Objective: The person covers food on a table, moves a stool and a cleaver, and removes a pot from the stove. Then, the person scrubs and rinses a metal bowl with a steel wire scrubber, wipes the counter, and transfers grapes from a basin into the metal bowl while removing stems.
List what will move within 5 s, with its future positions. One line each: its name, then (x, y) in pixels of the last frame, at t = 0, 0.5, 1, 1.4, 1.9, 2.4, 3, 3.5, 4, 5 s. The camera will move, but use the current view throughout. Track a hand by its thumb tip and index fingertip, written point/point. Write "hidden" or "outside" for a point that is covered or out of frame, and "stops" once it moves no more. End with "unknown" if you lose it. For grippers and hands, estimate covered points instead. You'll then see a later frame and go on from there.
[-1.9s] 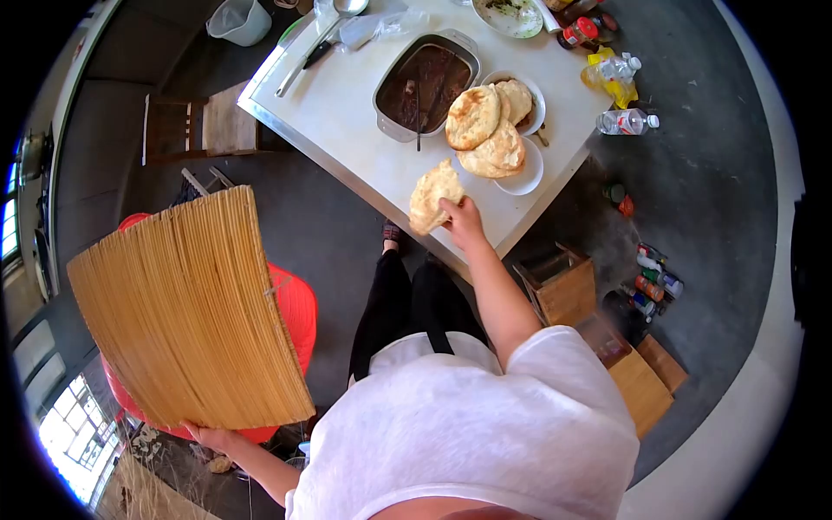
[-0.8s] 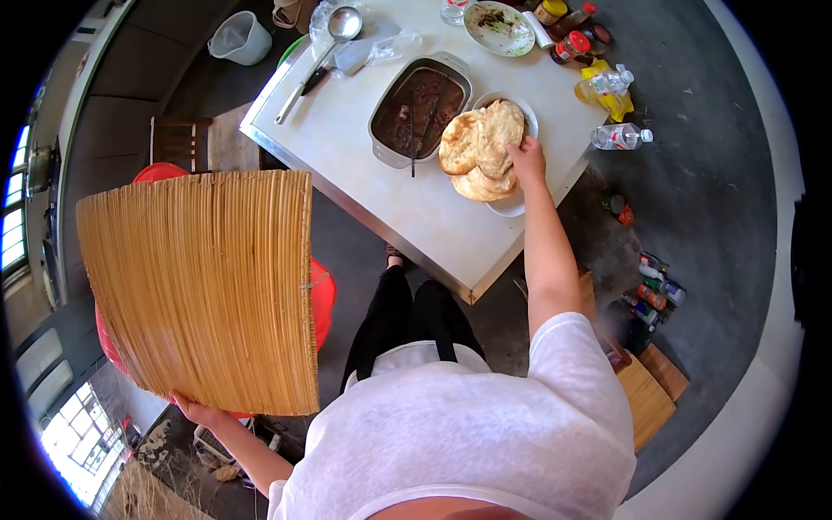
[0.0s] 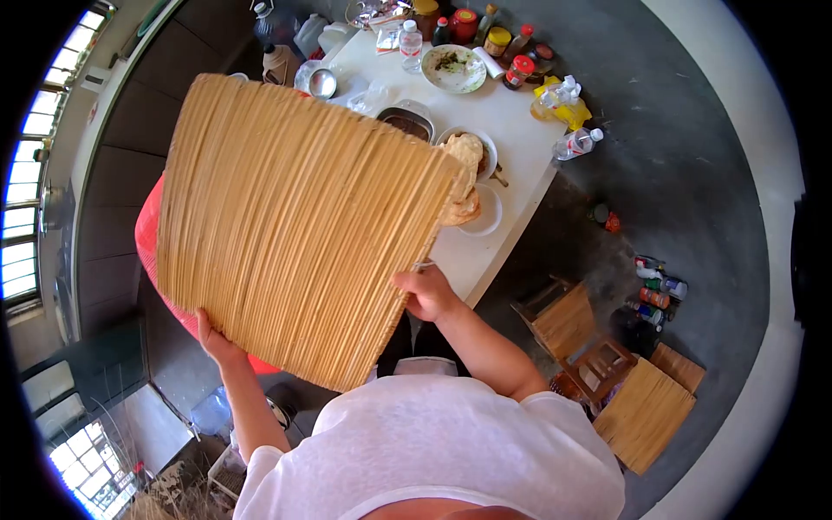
square reed mat: (299, 224) (622, 239) (641, 310) (623, 307) (545, 257) (511, 227) (416, 176) (407, 172) (409, 163) (409, 163)
red mesh food cover: (152, 234) (370, 196) (439, 195) (435, 184) (408, 188) (403, 180) stops
cleaver and steel ladle: (325, 88) (325, 88) (325, 88) (325, 88) (325, 88) (325, 88) (325, 88) (278, 84) (242, 84) (127, 213)
left hand: (199, 310)/(211, 291) (291, 214)/(328, 210) (398, 165)/(420, 177) (421, 152)/(429, 170) (424, 155)/(431, 171) (416, 180)/(416, 173) (299, 153)/(291, 143) (318, 132)/(306, 134) (295, 132)/(293, 136) (150, 283)/(156, 273)
right hand: (396, 279)/(385, 257) (622, 364)/(623, 340) (611, 417)/(615, 397) (605, 419)/(606, 399) (578, 367)/(577, 343) (564, 332)/(559, 308) (467, 266)/(464, 256) (454, 285)/(454, 285) (454, 300)/(464, 305) (143, 223)/(143, 218)

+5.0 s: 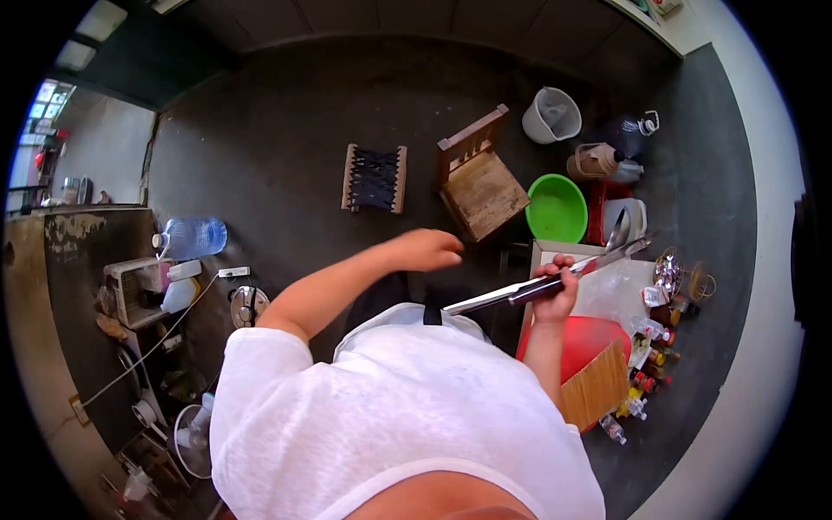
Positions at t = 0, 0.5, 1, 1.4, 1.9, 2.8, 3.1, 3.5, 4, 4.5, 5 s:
cleaver and steel ladle: (591, 265) (634, 265) (591, 355) (452, 455) (290, 490) (316, 517) outside outside outside (498, 474) (593, 297)
small wooden chair: (477, 179) (477, 179) (479, 171) (492, 198) (454, 313) (419, 468) (424, 471) (431, 479) stops
left hand: (455, 260)/(458, 246) (417, 184)/(413, 178) (448, 145)/(441, 127) (476, 183)/(480, 175) (469, 320)/(475, 317) (436, 493)/(434, 492) (446, 499)/(445, 498) (437, 481)/(437, 477) (448, 377)/(445, 370) (311, 330)/(311, 329) (420, 182)/(421, 178)
right hand: (566, 271)/(569, 263) (611, 265)/(615, 260) (552, 352)/(558, 352) (416, 421)/(420, 423) (282, 448)/(283, 451) (321, 488)/(318, 484) (332, 497)/(329, 496) (341, 511)/(338, 509) (394, 517)/(397, 516) (458, 473)/(464, 470) (551, 329)/(559, 320)

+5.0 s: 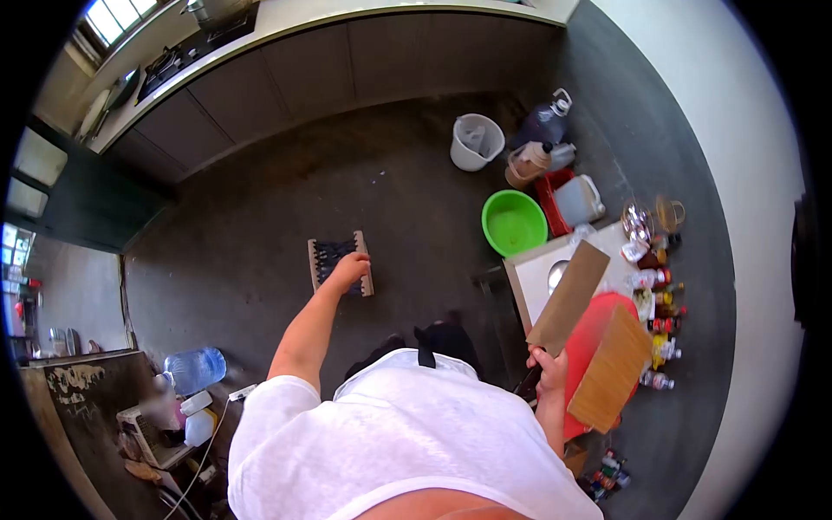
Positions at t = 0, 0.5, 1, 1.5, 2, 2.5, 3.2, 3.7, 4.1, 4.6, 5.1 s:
cleaver and steel ladle: (566, 302) (537, 131) (486, 84) (453, 50) (399, 43) (351, 59) (339, 46) (352, 49) (328, 42) hidden hidden
grey cabinet door: (312, 71) (312, 71) (312, 71) (314, 77) (295, 102) (274, 107) (269, 91) (267, 87) (267, 95) (270, 97) (280, 96)
left hand: (368, 264)/(369, 260) (358, 104)/(362, 107) (316, 36)/(330, 37) (314, 39)/(322, 32) (287, 80)/(300, 83) (245, 91)/(251, 103) (242, 89)/(245, 99) (246, 87)/(246, 96) (247, 87)/(248, 94) (249, 89)/(250, 95) (266, 86)/(268, 92)
right hand: (537, 350)/(542, 338) (534, 167)/(534, 162) (474, 104)/(482, 105) (455, 66)/(456, 66) (420, 44)/(418, 45) (361, 60)/(359, 61) (326, 45)/(326, 44) (334, 44)/(336, 43) (339, 44)/(341, 43) (341, 47)/(342, 44) (329, 52)/(325, 46)

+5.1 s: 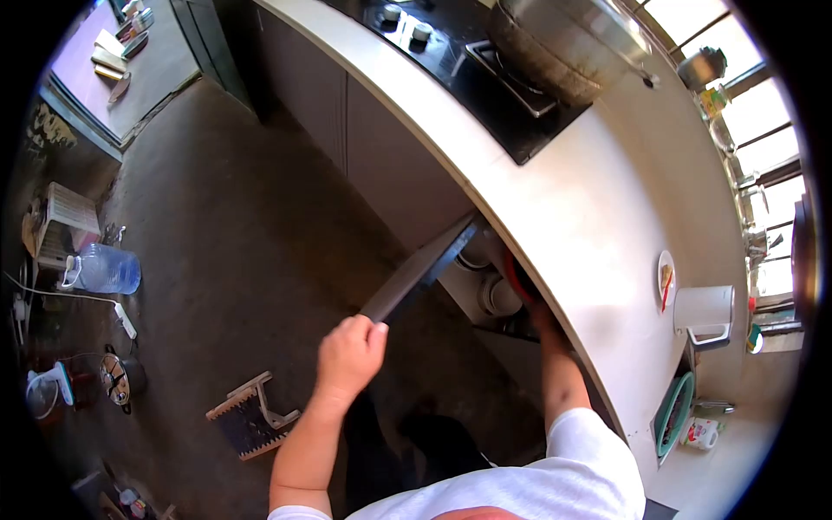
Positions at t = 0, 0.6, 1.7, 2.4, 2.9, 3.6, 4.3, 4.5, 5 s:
grey cabinet door: (419, 270) (452, 306) stops
left hand: (381, 327)/(369, 335) (378, 324)/(381, 320) (277, 245)/(280, 243) (277, 245)/(279, 244) (268, 222)/(272, 222) outside outside outside (265, 18)/(270, 28)
right hand: (532, 292)/(543, 281) (512, 263)/(514, 247) (419, 44)/(437, 37) (416, 44)/(434, 35) (429, 55)/(448, 38) (671, 107)/(665, 130) (648, 79)/(647, 93) (669, 119)/(670, 128) (578, 143)/(577, 147)

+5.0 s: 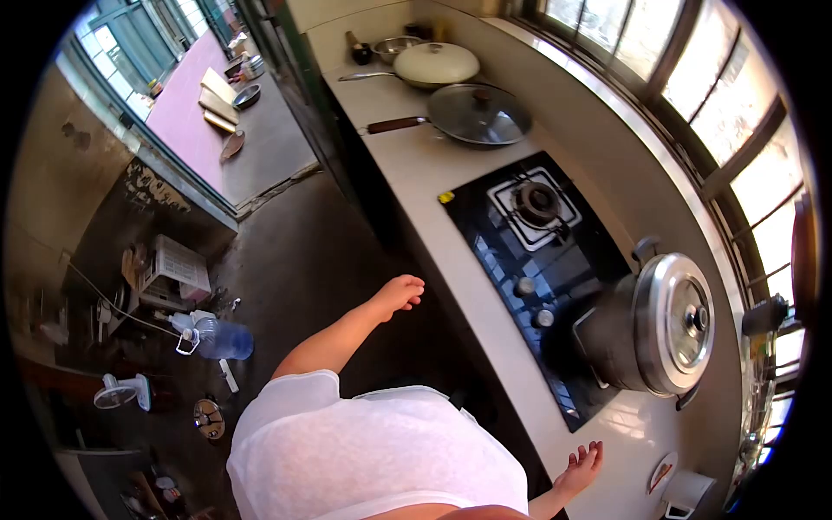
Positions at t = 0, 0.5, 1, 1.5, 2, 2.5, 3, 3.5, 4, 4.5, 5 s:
stainless steel bowl: (395, 48) (395, 48) (395, 48) (395, 48) (394, 47) (402, 18) (542, 47) (546, 432) outside (531, 488) (586, 503)
left hand: (421, 288)/(423, 286) (318, 337)/(319, 335) (342, 189)/(350, 186) (384, 43)/(378, 50) (387, 51)/(384, 56) (399, 33)/(396, 33) (480, 49)/(490, 51) (516, 299)/(530, 319) (501, 468)/(501, 478) (521, 442)/(521, 445) (562, 484)/(562, 482)
right hand: (596, 450)/(600, 442) (541, 385)/(535, 380) (499, 314)/(493, 314) (489, 271)/(493, 273) (480, 232)/(473, 238) (484, 247)/(486, 251) (484, 310)/(485, 309) (397, 466)/(402, 463) (356, 499)/(363, 499) outside/(415, 519) outside

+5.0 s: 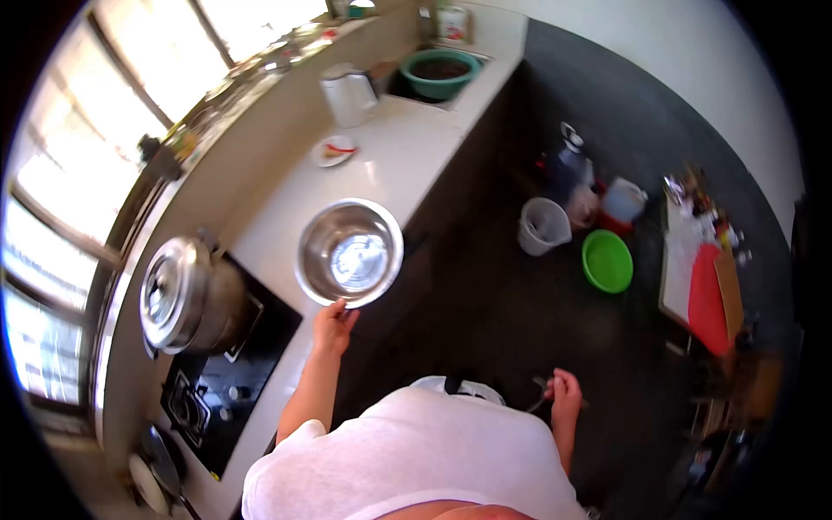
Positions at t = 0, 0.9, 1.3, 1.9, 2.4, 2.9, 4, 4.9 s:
stainless steel bowl: (350, 253) (421, 137) (459, 139) (470, 148) (398, 157) (380, 165) stops
left hand: (340, 301)/(340, 300) (410, 161)/(411, 167) (449, 163)/(454, 166) (467, 180)/(465, 185) (413, 184)/(413, 186) (421, 202)/(419, 208) outside outside
right hand: (556, 379)/(554, 372) (595, 291)/(591, 289) (619, 290)/(616, 289) (638, 271)/(634, 271) (593, 197)/(589, 199) (527, 166)/(524, 169) (559, 494)/(562, 498) (531, 504)/(528, 512)

